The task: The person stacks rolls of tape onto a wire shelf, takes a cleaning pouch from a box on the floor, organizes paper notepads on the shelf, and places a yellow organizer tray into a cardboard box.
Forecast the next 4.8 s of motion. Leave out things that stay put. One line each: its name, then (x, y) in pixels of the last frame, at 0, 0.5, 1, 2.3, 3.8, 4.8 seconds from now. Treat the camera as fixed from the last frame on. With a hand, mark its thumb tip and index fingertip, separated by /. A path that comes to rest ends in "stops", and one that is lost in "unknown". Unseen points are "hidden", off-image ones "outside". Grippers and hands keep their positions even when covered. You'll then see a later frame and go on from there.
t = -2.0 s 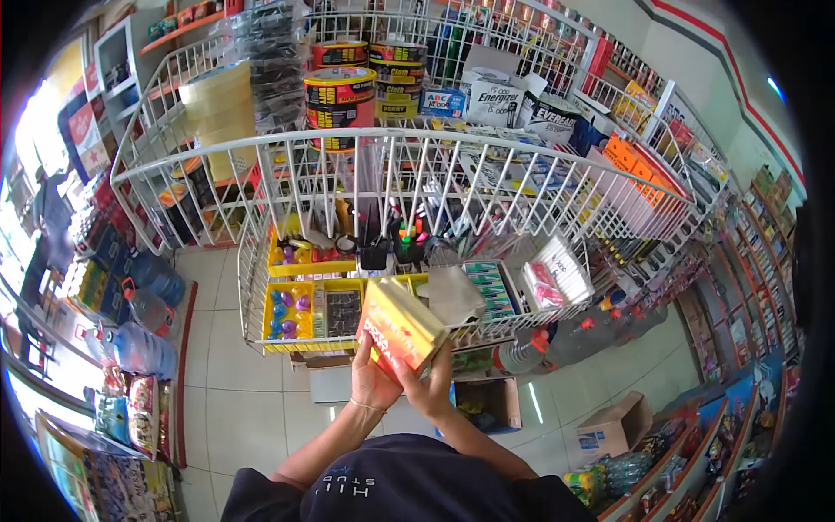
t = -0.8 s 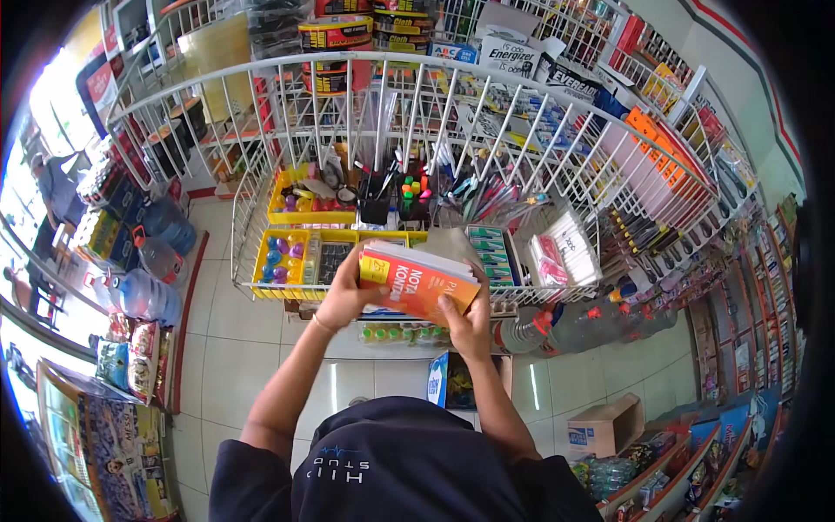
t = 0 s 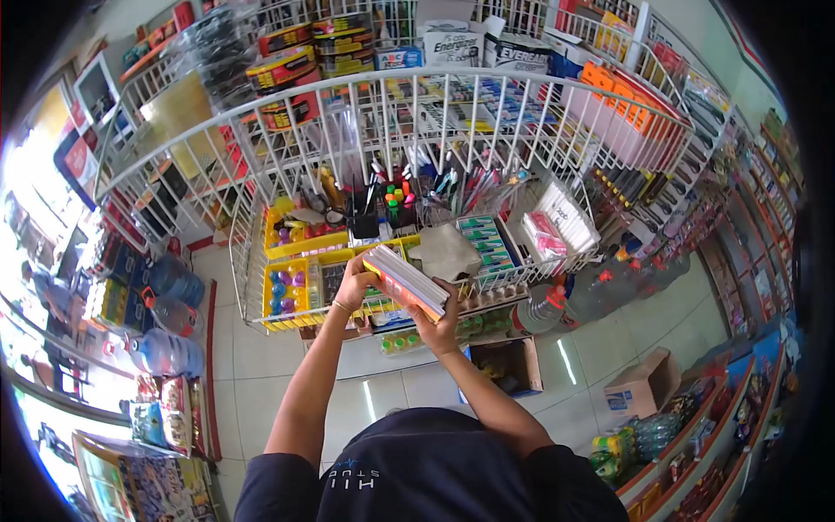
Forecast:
stack of notepads with a white-backed pad: (406, 283) (411, 281) (408, 282) (376, 306) (411, 307) (408, 329)
left hand: (377, 281)/(390, 254) (359, 244)/(378, 256) (360, 246)/(376, 253) (312, 293)/(344, 262) (362, 284)/(408, 264) (383, 292)/(416, 286)
right hand: (408, 307)/(436, 280) (408, 301)/(436, 284) (407, 301)/(433, 283) (427, 276)/(424, 279) (468, 323)/(463, 319) (460, 332)/(460, 311)

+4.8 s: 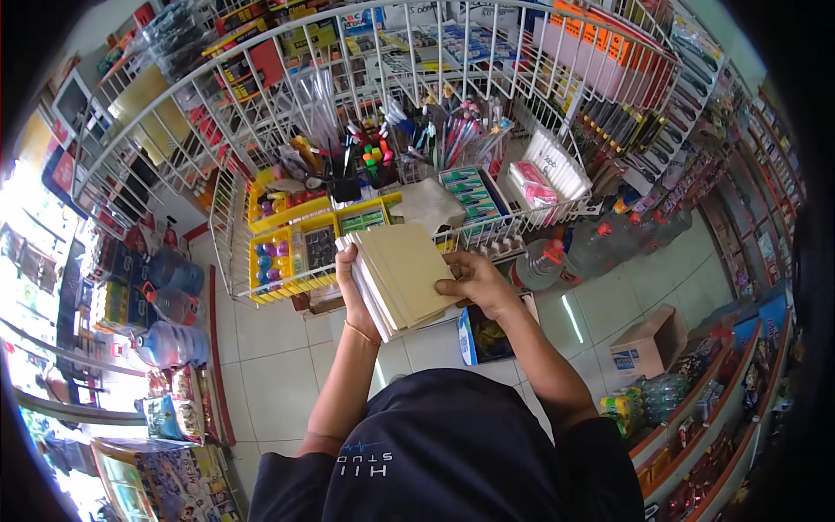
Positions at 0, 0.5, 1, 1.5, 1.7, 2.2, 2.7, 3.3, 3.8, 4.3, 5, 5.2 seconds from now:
stack of notepads with a white-backed pad: (378, 284) (391, 286) (385, 287) (251, 308) (231, 316) (214, 313) (203, 306) (208, 304) (208, 302) (201, 306) (205, 300) (201, 297)
bunch of tan notepads: (407, 271) (452, 277) (499, 249) outside (153, 59) (181, 98) (215, 142) (190, 116) (191, 137) (210, 148) stops
left hand: (348, 246)/(385, 239) (357, 246)/(395, 238) (329, 265)/(370, 245) (202, 305)/(236, 270) (187, 314)/(218, 282) (173, 311)/(199, 287) (168, 304)/(194, 274) (172, 299)/(197, 279) (172, 301)/(195, 272) (167, 303)/(193, 279) (170, 298)/(195, 272) (167, 296)/(192, 269)
right hand: (436, 285)/(439, 264) (475, 267)/(459, 255) (558, 254)/(532, 163) outside (160, 39)/(168, 13) (176, 77)/(167, 78) (204, 128)/(196, 131) (184, 88)/(190, 89) (196, 108)/(204, 110) (239, 99)/(261, 94) (229, 91)/(251, 42) (229, 87)/(249, 37)

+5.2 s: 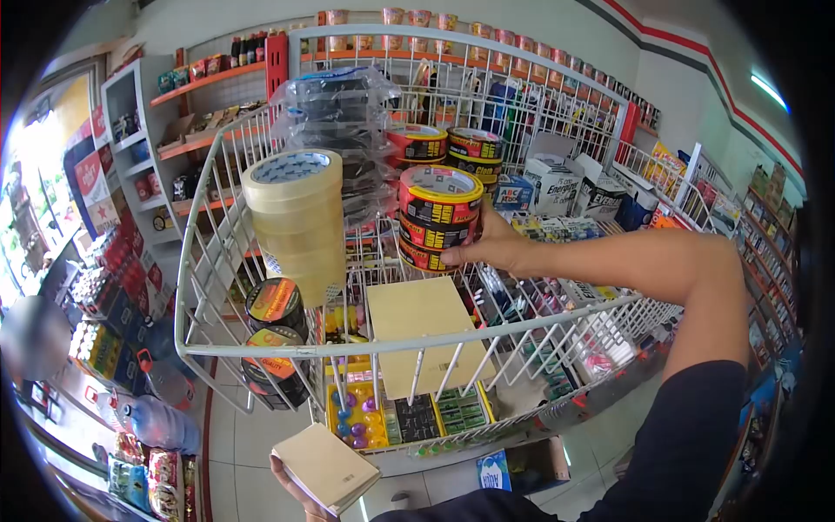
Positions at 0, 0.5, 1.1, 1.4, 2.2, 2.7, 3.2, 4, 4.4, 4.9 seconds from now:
stack of notepads with a white-backed pad: (325, 470) (323, 471) (320, 462) (319, 459) (331, 467) (324, 480) (324, 479) (392, 470) (457, 457) (495, 467)
bunch of tan notepads: (427, 335) (427, 335) (427, 335) (427, 335) (428, 336) (428, 337) (423, 310) (425, 325) stops
stack of red and yellow cloth tape rolls: (438, 217) (454, 219) (456, 210) stops
left hand: (266, 458)/(307, 434) (267, 458)/(308, 437) (264, 452)/(304, 430) (264, 449)/(305, 424) (274, 453)/(315, 431) (267, 470)/(311, 443) (269, 464)/(316, 441) (328, 453)/(381, 426) (397, 445)/(435, 414) (464, 442)/(494, 431)
right hand: (445, 259)/(453, 191) (459, 259)/(466, 194) (457, 251)/(476, 198) (454, 248)/(475, 190) (423, 289)/(418, 272) (421, 301)/(406, 279) (422, 275)/(411, 261) (519, 191)/(492, 177) (539, 464)/(528, 433) (512, 460)/(498, 431)

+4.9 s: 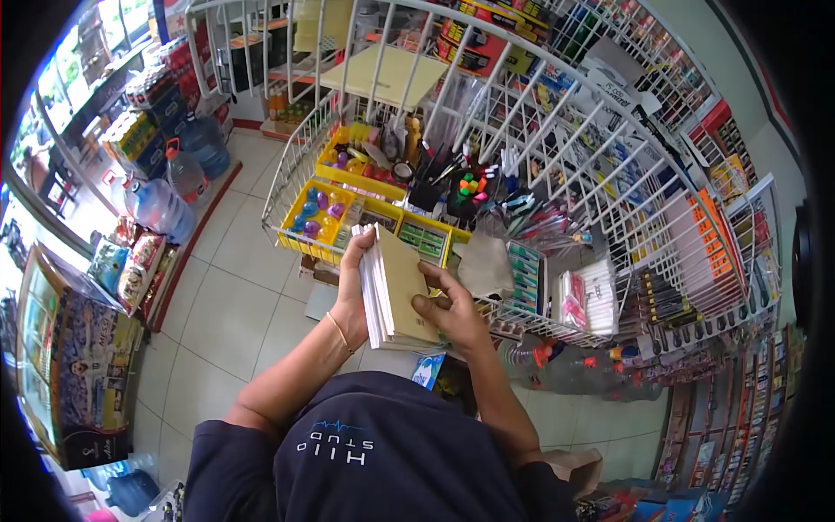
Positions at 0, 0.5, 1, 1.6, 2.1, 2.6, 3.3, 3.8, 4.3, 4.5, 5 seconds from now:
stack of notepads with a white-backed pad: (389, 290) (393, 306) (387, 320) (400, 301) (344, 272) (309, 251) (322, 242) (324, 244) (342, 266) (360, 286) (375, 318)
bunch of tan notepads: (407, 287) (411, 306) (413, 316) (565, 337) outside (397, 47) (392, 74) stops
bunch of tan notepads: hidden hidden hidden hidden hidden hidden hidden hidden hidden (373, 289) (398, 327)
left hand: (370, 231)/(411, 247) (388, 250)/(410, 264) (385, 262)/(422, 279) (354, 236)/(415, 254) (296, 214)/(355, 222) (268, 201)/(319, 209) (278, 192)/(335, 203) (280, 191)/(337, 202) (309, 197)/(370, 224) (338, 217)/(395, 251) (378, 249)/(425, 291)
right hand: (413, 299)/(422, 267) (420, 324)/(421, 300) (439, 331)/(441, 308) (587, 359)/(588, 356) outside (433, 37)/(433, 32) (420, 70)/(433, 68) (430, 18)/(446, 14) (372, 265)/(391, 216) (381, 293)/(403, 236) (412, 324)/(424, 286)

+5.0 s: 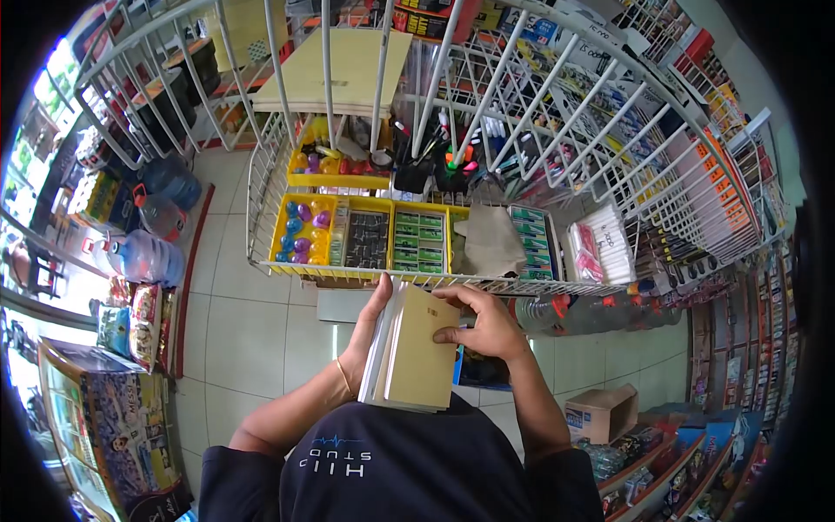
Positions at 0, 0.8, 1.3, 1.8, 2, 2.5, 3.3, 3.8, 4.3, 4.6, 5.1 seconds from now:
stack of notepads with a white-backed pad: (398, 347) (406, 350) (410, 349) (422, 351) (417, 349) (418, 345) (435, 350) (415, 343) (397, 352) (401, 353) (399, 330)
bunch of tan notepads: (424, 348) (443, 356) (464, 361) (464, 369) (463, 364) (462, 363) (514, 284) (442, 289) (413, 291) (422, 292) (463, 241)
left hand: (381, 274)/(442, 302) (403, 284)/(450, 309) (411, 285)/(456, 305) (426, 289)/(471, 316) (425, 288)/(472, 315) (426, 286)/(466, 312) (392, 273)/(462, 284) (343, 287)/(429, 276) (323, 299)/(401, 279) (336, 290)/(412, 277) (321, 289)/(405, 271)
right hand: (437, 339)/(439, 294) (458, 339)/(461, 317) (482, 336)/(482, 322) (466, 345)/(474, 322) (464, 344)/(475, 321) (469, 344)/(475, 333) (536, 313)/(572, 245) (469, 316)/(514, 291) (463, 314)/(490, 288) (448, 307)/(462, 265) (473, 276)/(475, 246)

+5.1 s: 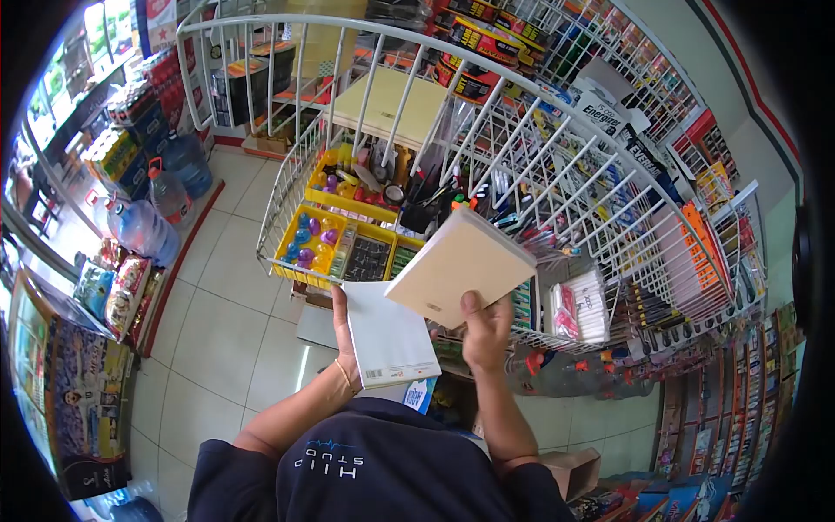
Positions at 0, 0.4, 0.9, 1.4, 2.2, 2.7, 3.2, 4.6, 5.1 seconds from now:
stack of notepads with a white-backed pad: (390, 337) (386, 339) (364, 313) (305, 294) (286, 258) (289, 238) (290, 239) (287, 274) (330, 301)
bunch of tan notepads: (461, 268) (432, 281) (592, 309) outside (409, 90) (410, 95) (408, 85) (402, 100) (436, 41)
left hand: (330, 286)/(404, 288) (332, 279)/(404, 281) (299, 261)/(384, 264) (245, 252)/(327, 250) (239, 221)/(310, 223) (248, 200)/(314, 202) (249, 199)/(314, 203) (243, 227)/(315, 239) (281, 246)/(362, 262)
right hand: (464, 296)/(469, 274) (441, 311)/(449, 293) (607, 347)/(623, 296) (542, 12)/(546, 23) (436, 79)/(434, 93) (428, 90)/(426, 104) (427, 83)/(427, 89) (422, 94)/(438, 117) outside

